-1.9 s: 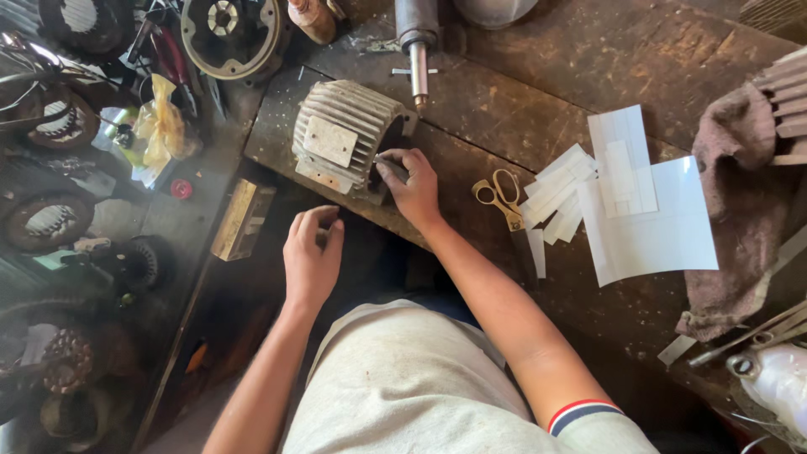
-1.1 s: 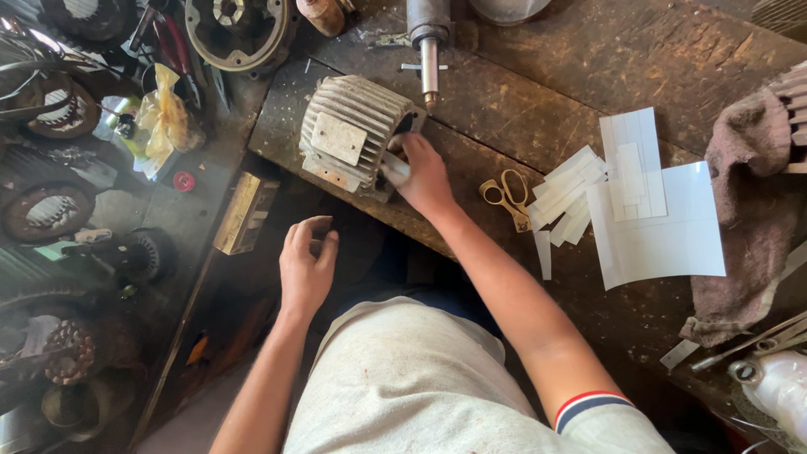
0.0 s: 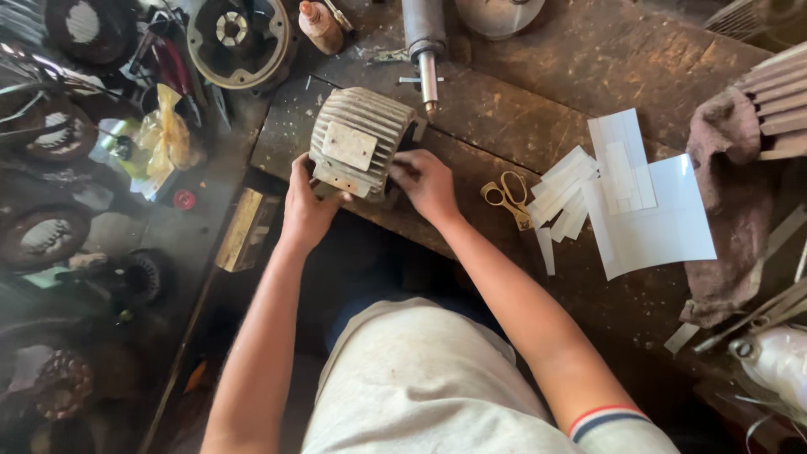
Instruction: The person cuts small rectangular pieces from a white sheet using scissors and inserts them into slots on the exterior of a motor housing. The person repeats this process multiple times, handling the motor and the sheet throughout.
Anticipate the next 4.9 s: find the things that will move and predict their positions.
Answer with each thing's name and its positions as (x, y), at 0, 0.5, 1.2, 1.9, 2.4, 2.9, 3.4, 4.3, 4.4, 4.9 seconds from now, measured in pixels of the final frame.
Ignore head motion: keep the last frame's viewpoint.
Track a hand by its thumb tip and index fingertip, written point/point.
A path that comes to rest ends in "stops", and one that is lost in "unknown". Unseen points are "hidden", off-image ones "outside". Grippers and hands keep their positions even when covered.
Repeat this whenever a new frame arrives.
grey finned motor housing: (363, 143) (374, 168) (401, 178) (397, 174) (370, 165) (374, 134) stops
small white strip: hidden hidden hidden hidden hidden (572, 194) (510, 294) (531, 334) (534, 341) (545, 329)
left hand: (350, 190)/(315, 147) (331, 200)/(334, 189) (358, 194)/(363, 186) (327, 175)/(339, 149) (335, 127)/(349, 127) (345, 170)/(343, 163) (510, 278)/(515, 267) (537, 337)/(535, 314) (530, 337)/(529, 318) (523, 342)/(532, 330)
right hand: (392, 165)/(395, 154) (452, 158)/(464, 154) (468, 170)/(458, 160) (486, 185)/(490, 183) (564, 211)/(593, 192) (578, 191)/(590, 187) (526, 309)/(529, 295) (553, 308)/(564, 298) (551, 321)/(562, 314) (550, 331)/(559, 327)

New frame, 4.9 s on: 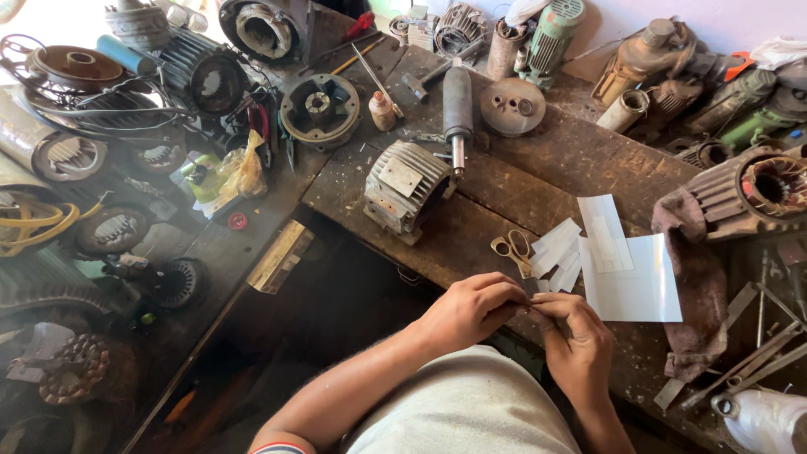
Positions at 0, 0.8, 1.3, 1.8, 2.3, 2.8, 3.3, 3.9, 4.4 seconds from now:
small white strip: (530, 304) (488, 305) (465, 311) (464, 319) (462, 308) (535, 341) (558, 368) (546, 352) (528, 355)
left hand: (514, 313)/(521, 300) (493, 301)/(494, 292) (474, 305)/(476, 296) (469, 301)/(470, 293) (462, 294)/(466, 279) (288, 63)/(283, 40) (259, 50)/(261, 11) (266, 54)/(255, 16) (267, 47)/(248, 10)
right hand: (532, 310)/(539, 305) (501, 307)/(506, 296) (483, 311)/(489, 308) (484, 307)/(491, 303) (489, 306)/(494, 302) (553, 331)/(556, 332) (570, 343)/(573, 350) (562, 336)/(567, 342) (543, 340)/(548, 344)

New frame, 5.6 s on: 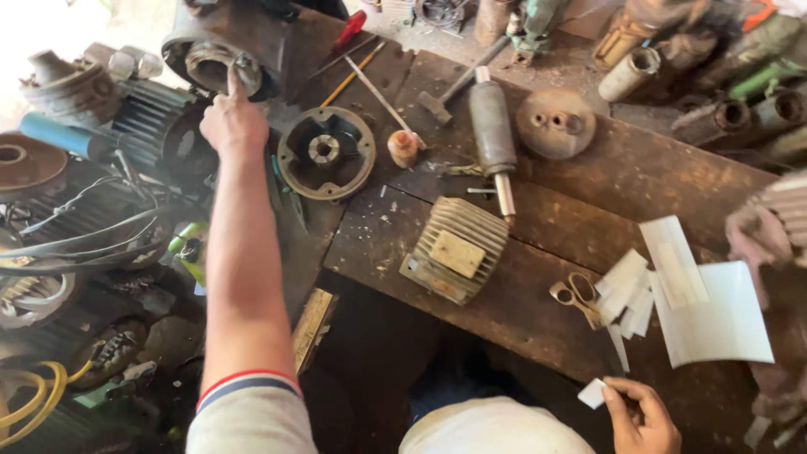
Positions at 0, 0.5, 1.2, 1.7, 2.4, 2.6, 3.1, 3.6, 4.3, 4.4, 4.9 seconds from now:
gold-handled scissors: (586, 309) (586, 309) (585, 330) (588, 348) (599, 348) (610, 376) (649, 417) (604, 365) (578, 361) (578, 353) (596, 327)
small white strip: (593, 393) (597, 417) (545, 341) (554, 339) (556, 340) (572, 352) (607, 403) (556, 338) (561, 336) (555, 334) (569, 358)
left hand: (247, 106)/(224, 61) (602, 419)/(597, 398) (557, 373)/(560, 362) (552, 375)/(569, 351) (563, 371)/(573, 363) (571, 389)/(592, 379) (614, 402)/(608, 393) (560, 372)/(566, 362) (553, 373)/(566, 355) (554, 374)/(568, 354) (556, 348)/(566, 340)
right hand: (607, 389)/(611, 383) (602, 411)/(610, 410) (590, 352)/(605, 331) (588, 350)/(592, 348) (597, 345)/(604, 349) (594, 377)/(585, 377) (609, 394)/(609, 389) (598, 367)/(602, 360) (590, 364)/(592, 356) (592, 356)/(592, 351) (586, 369)/(600, 349)

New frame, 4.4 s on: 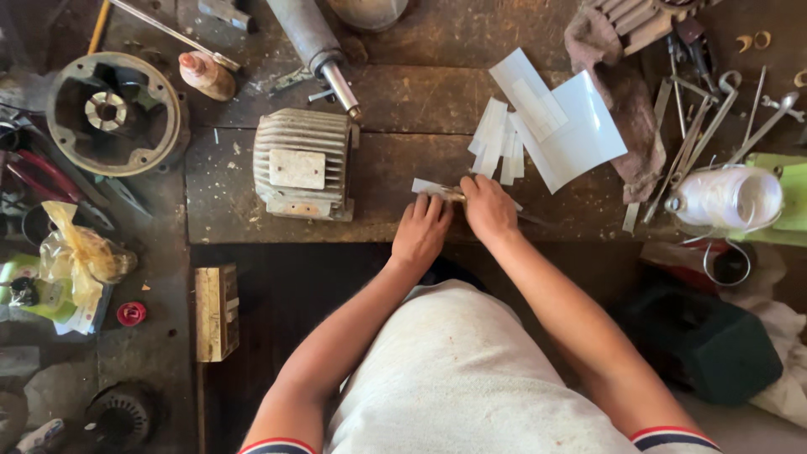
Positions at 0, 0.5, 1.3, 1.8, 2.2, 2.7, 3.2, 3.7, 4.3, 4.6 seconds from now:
gold-handled scissors: (459, 197) (471, 164) stops
small white strip: (430, 188) (431, 199) (342, 152) (340, 161) (338, 168) (336, 160) (344, 169) hidden hidden hidden
left hand: (440, 224)/(447, 201) (420, 196)/(426, 185) (342, 238)/(334, 231) (336, 258)/(328, 251) (332, 255)/(324, 247) (294, 222)/(282, 219) (264, 176)/(248, 167) (255, 184)/(240, 174) (259, 182)/(247, 171) (263, 184)/(260, 176)
right hand: (471, 195)/(469, 190) (448, 202)/(449, 176) (337, 157)/(338, 146) (323, 172)/(322, 161) (330, 176)/(331, 157) (339, 169)/(341, 163) (335, 172)/(341, 164) (351, 197)/(336, 176) (479, 126)/(490, 89) (493, 100)/(500, 89)

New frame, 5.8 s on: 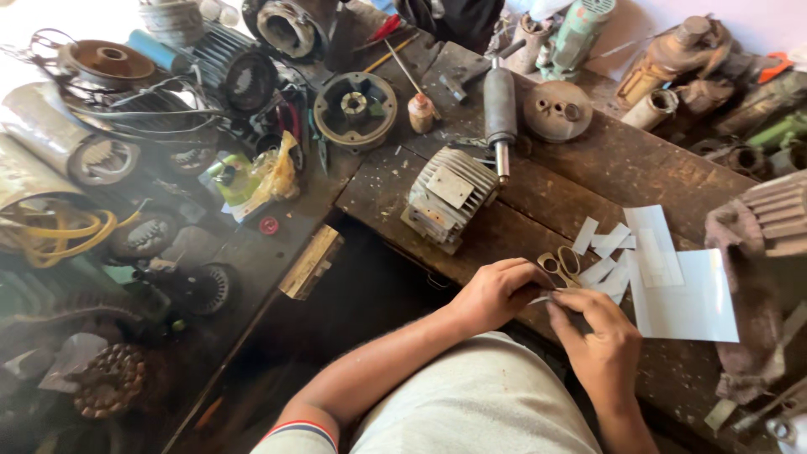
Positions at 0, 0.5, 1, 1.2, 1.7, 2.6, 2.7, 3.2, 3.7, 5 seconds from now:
gold-handled scissors: (566, 272) (566, 272) (566, 272) (566, 272) (566, 272) (566, 272) (566, 272) (563, 276) (546, 288) (575, 315)
small white strip: (542, 298) (512, 290) (508, 295) (511, 297) (518, 300) (507, 306) (510, 308) (517, 279) (522, 260) (531, 285)
left hand: (542, 295)/(545, 282) (518, 274)/(523, 260) (512, 286)/(511, 273) (506, 297)/(513, 281) (504, 296)/(515, 281) (515, 291)/(519, 280) (516, 297)/(521, 287) (534, 267)/(537, 264) (512, 291)/(532, 272) (534, 267)/(532, 265)
right hand: (552, 304)/(560, 293) (536, 281)/(544, 276) (523, 294)/(533, 284) (530, 299)/(539, 298) (534, 301)/(543, 295) (532, 297)/(539, 293) (530, 305)/(536, 303) (553, 283)/(570, 270) (546, 288)/(551, 285) (543, 287)/(544, 284)

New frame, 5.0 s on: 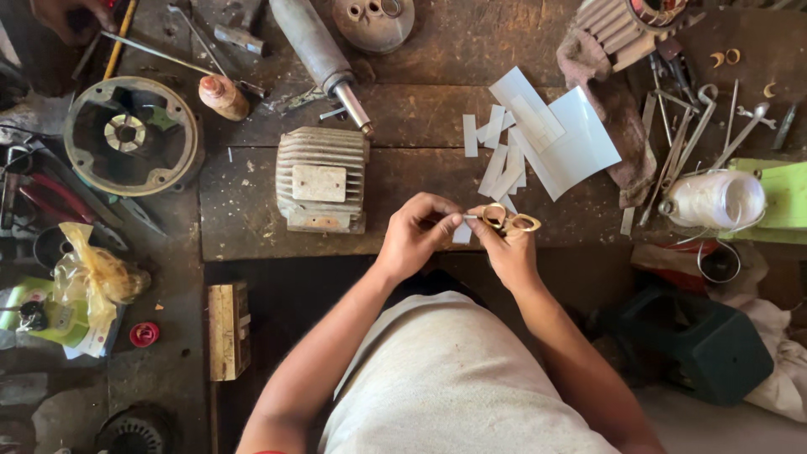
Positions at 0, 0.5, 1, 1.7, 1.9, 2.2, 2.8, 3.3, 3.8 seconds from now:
grey finned motor housing: (322, 179) (322, 179) (322, 179) (322, 179) (322, 179) (322, 179) (334, 149) stops
gold-handled scissors: (504, 222) (475, 207) (461, 204) (468, 192) (464, 176) stops
small white strip: (463, 231) (425, 206) (430, 204) (410, 212) (452, 200) (428, 201) (368, 156) (359, 157) (362, 166)
left hand: (460, 219)/(455, 215) (450, 228)/(449, 223) (440, 238)/(448, 209) (445, 221)/(452, 207) (437, 195)/(438, 187) (417, 195)/(412, 185) (340, 143)/(318, 113) stops
right hand: (472, 222)/(470, 218) (470, 210)/(477, 202) (459, 202)/(458, 196) (473, 199)/(482, 178) (459, 216)/(461, 185) (424, 212)/(425, 182) (362, 159)/(364, 149) (356, 153)/(349, 138) (363, 164)/(360, 143)

